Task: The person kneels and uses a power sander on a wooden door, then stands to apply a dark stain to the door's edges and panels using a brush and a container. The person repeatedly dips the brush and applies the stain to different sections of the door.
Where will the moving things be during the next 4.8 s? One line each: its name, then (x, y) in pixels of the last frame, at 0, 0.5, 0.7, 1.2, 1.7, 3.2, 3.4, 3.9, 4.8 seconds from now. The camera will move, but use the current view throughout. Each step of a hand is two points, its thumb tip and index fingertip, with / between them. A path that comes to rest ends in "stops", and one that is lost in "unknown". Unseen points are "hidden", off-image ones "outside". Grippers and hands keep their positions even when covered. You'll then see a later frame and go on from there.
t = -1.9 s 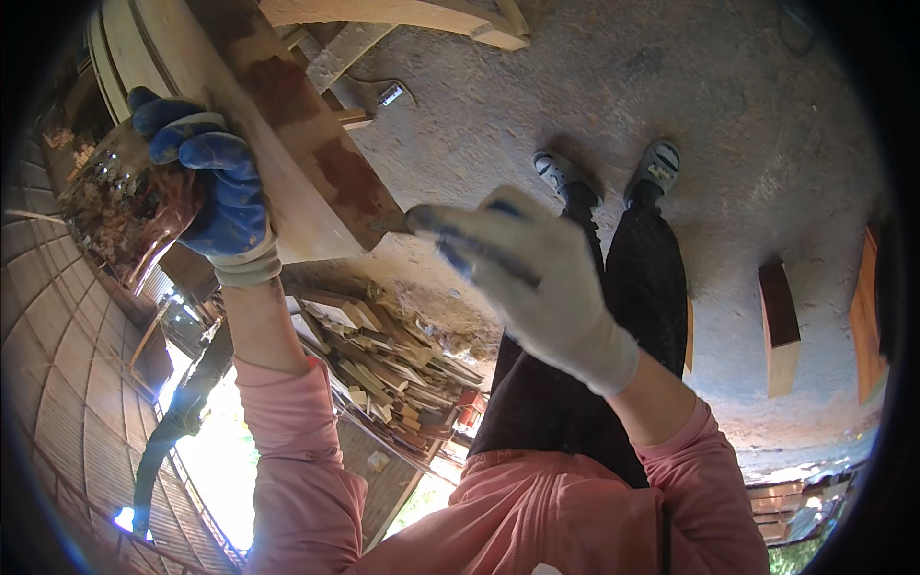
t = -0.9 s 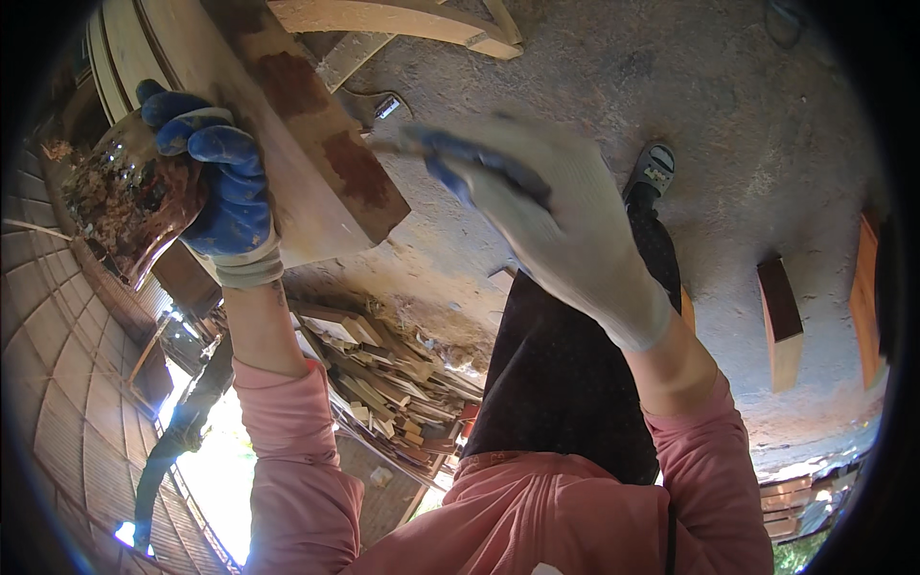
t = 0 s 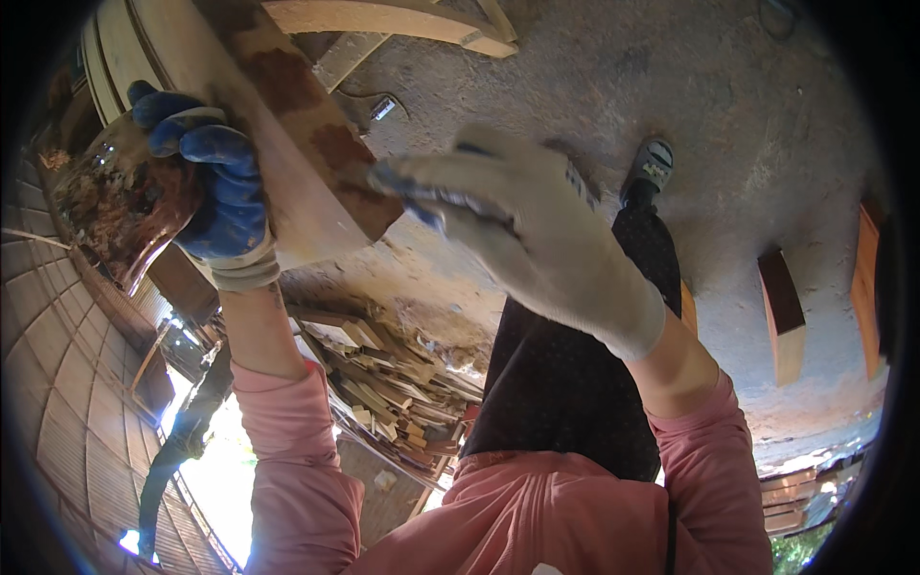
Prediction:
small flat putty spatula: (364, 178) (401, 214) (383, 188) (407, 187) (307, 25) (325, 142) (359, 92) (294, 45) (393, 150)
left hand: (136, 137)/(134, 95) (133, 146)/(131, 95) (133, 143)/(132, 95) (135, 144)/(133, 91) (147, 140)/(147, 87) (141, 155)/(139, 96) (142, 162)/(141, 100) (147, 155)/(145, 89) (149, 134)/(145, 88)
right hand: (436, 200)/(392, 161) (463, 238)/(424, 196) (473, 233)/(435, 188) (453, 218)/(421, 172) (395, 74)/(373, 45) (399, 184)/(378, 147) (404, 123)/(385, 92) (352, 86)/(332, 42) (463, 186)/(424, 140)

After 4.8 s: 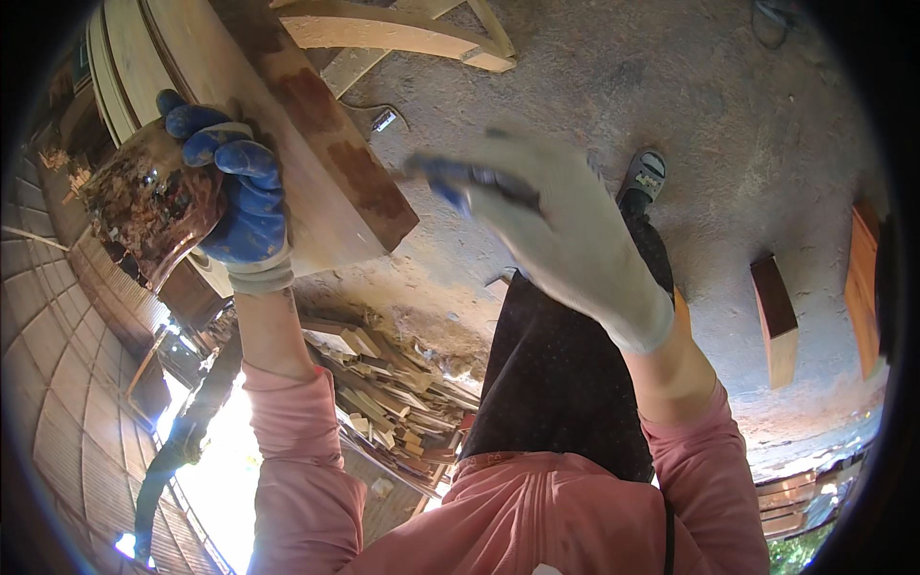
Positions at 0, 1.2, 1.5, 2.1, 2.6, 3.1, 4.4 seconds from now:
brown crusted container of filler: (152, 201) (155, 216) (154, 219) (160, 234) (164, 244) (170, 254) (286, 231)
small flat putty spatula: (401, 171) (345, 154) (335, 157) (346, 144) (355, 153) (321, 170) hidden
left hand: (165, 145)/(163, 101) (164, 170)/(163, 112) (168, 157)/(163, 115) (169, 171)/(167, 136) (173, 187)/(169, 143) (176, 201)/(174, 153) (235, 202)/(283, 149)
right hand: (464, 205)/(429, 162) (411, 194)/(383, 159) (399, 189)/(359, 156) (398, 193)/(377, 146) (407, 209)/(390, 176) (363, 196)/(350, 151) unknown

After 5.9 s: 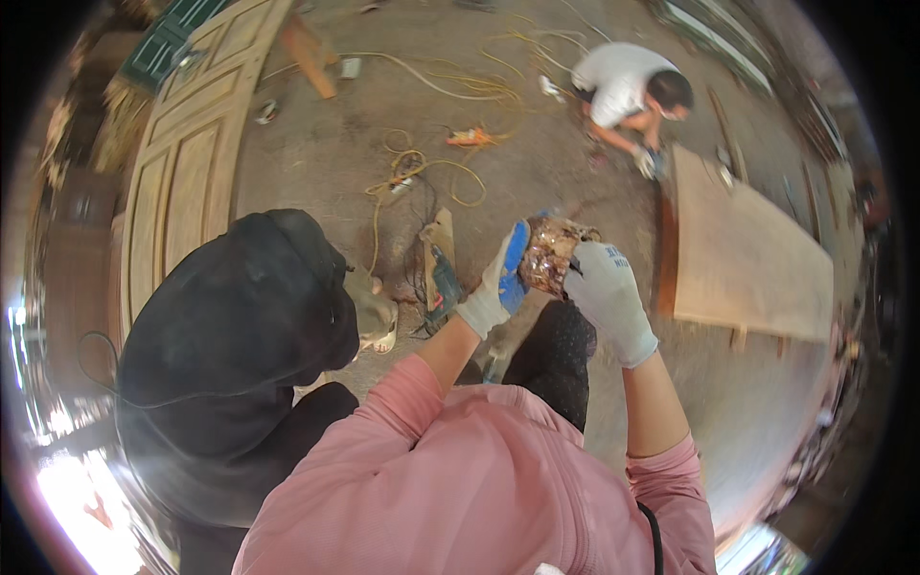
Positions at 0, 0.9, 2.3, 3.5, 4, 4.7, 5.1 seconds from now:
brown crusted container of filler: (553, 257) (544, 55) (481, 11) outside (279, 70) (267, 70) (264, 69)
small flat putty spatula: (571, 263) (568, 30) outside outside (364, 29) (320, 84) (316, 85)
left hand: (515, 221)/(549, 221) (502, 51)/(524, 42) (448, 20)/outside (394, 2)/outside (258, 70)/(276, 62) (269, 72)/(279, 63) (266, 73)/(278, 64)
right hand: (565, 271)/(572, 270) (577, 18)/(574, 28) outside outside (373, 23)/(368, 30) (323, 91)/(324, 87) (319, 93)/(322, 85)

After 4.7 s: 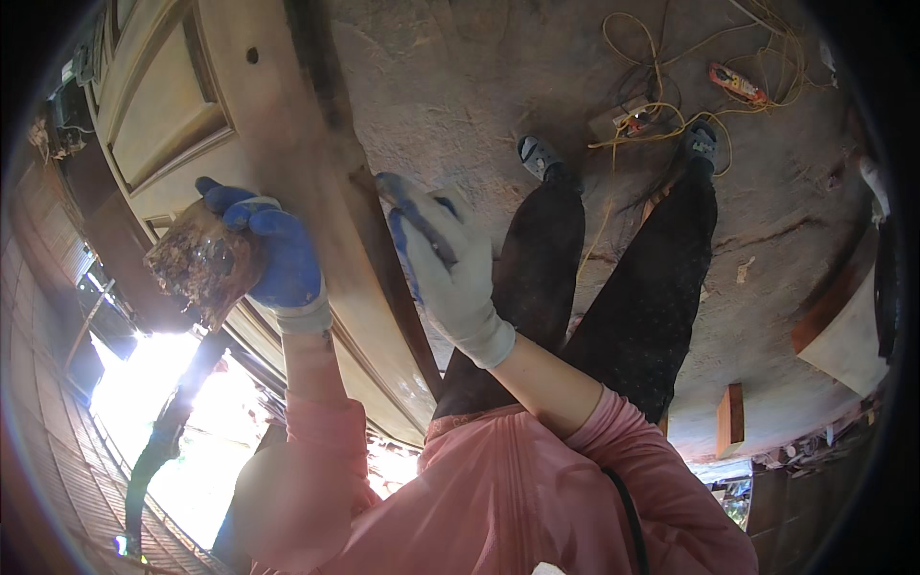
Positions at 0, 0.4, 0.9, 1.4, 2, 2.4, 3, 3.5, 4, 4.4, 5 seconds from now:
brown crusted container of filler: (207, 263) (201, 263) (203, 266) (206, 270) (207, 278) stops
small flat putty spatula: (369, 181) (364, 201) (355, 197) (364, 176) (348, 224) (355, 212) (335, 222) (342, 186) (345, 221) (360, 226) (351, 233)
left hand: (210, 230)/(204, 190) (207, 222)/(205, 205) (211, 228)/(205, 210) (218, 246)/(202, 228) (210, 242)/(205, 228) (210, 249)/(205, 236) (209, 249)/(205, 233) (210, 241)/(206, 231) (209, 247)/(203, 231) (212, 251)/(208, 231) (221, 249)/(211, 223)
right hand: (399, 231)/(392, 194) (392, 249)/(383, 204) (393, 245)/(377, 208) (386, 242)/(379, 198) (373, 267)/(362, 228) (373, 264)/(365, 223) (367, 265)/(350, 222) (378, 252)/(366, 207) (380, 266)/(362, 226) (380, 263)/(367, 228) (380, 265)/(361, 219)

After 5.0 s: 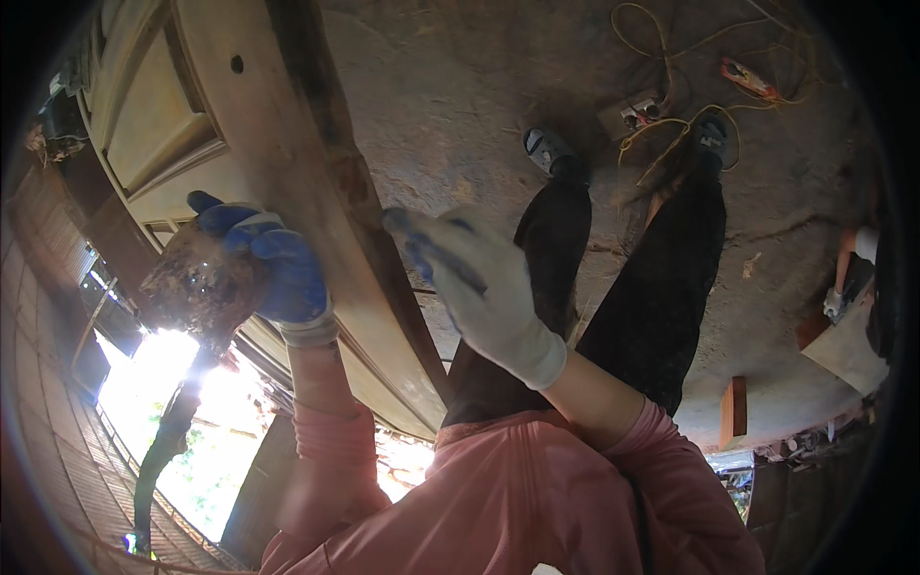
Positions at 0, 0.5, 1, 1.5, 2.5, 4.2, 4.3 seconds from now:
brown crusted container of filler: (200, 282) (204, 277) (288, 211) (69, 251) hidden hidden hidden
small flat putty spatula: (375, 217) (366, 190) (476, 236) hidden hidden hidden hidden
left hand: (210, 247)/(196, 214) (211, 236)/(203, 195) (243, 210)/(264, 143) unknown
right hand: (412, 255)/(387, 199) (418, 249)/(394, 204) (575, 364)/(552, 253) unknown

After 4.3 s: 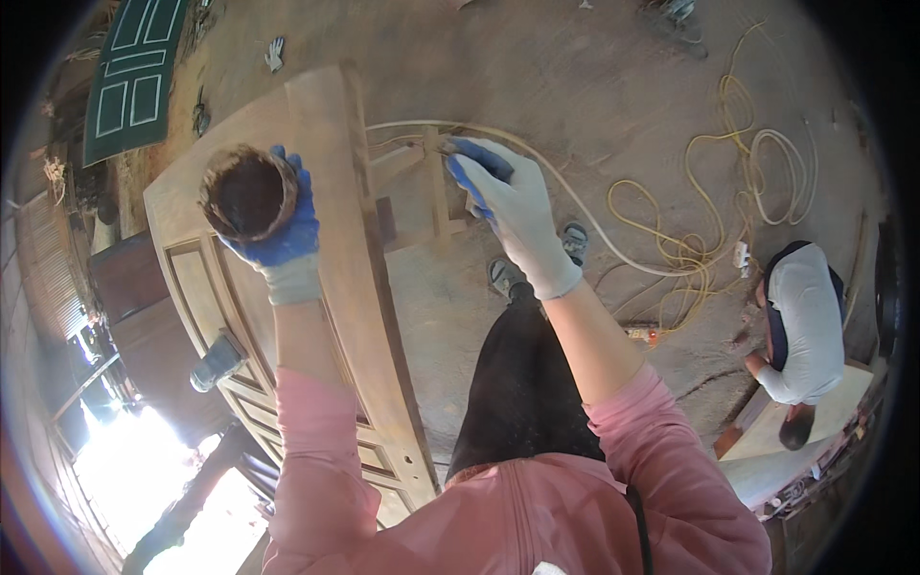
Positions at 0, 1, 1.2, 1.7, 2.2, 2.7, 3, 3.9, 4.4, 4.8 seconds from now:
brown crusted container of filler: (249, 196) (227, 189) (228, 188) (228, 190) (225, 189) (226, 191) (216, 195) (289, 170) (289, 162) (302, 161)
small flat putty spatula: (441, 147) (361, 173) (378, 175) (380, 154) (378, 162) (360, 198) (378, 188) hidden hidden hidden
left hand: (209, 218)/(250, 159) (224, 183)/(251, 139) (222, 182)/(250, 140) (222, 186)/(246, 143) (224, 182)/(242, 141) (223, 183)/(250, 142) (219, 179)/(238, 144) (230, 201)/(269, 146) (232, 195)/(269, 139) (233, 191)/(268, 138)
right hand: (458, 163)/(452, 150) (378, 214)/(374, 189) (391, 202)/(384, 178) (398, 180)/(390, 155) (397, 192)/(390, 166) (382, 243)/(374, 212) (397, 229)/(389, 202) (316, 186)/(305, 170) (313, 175)/(296, 158) (299, 168)/(312, 169)

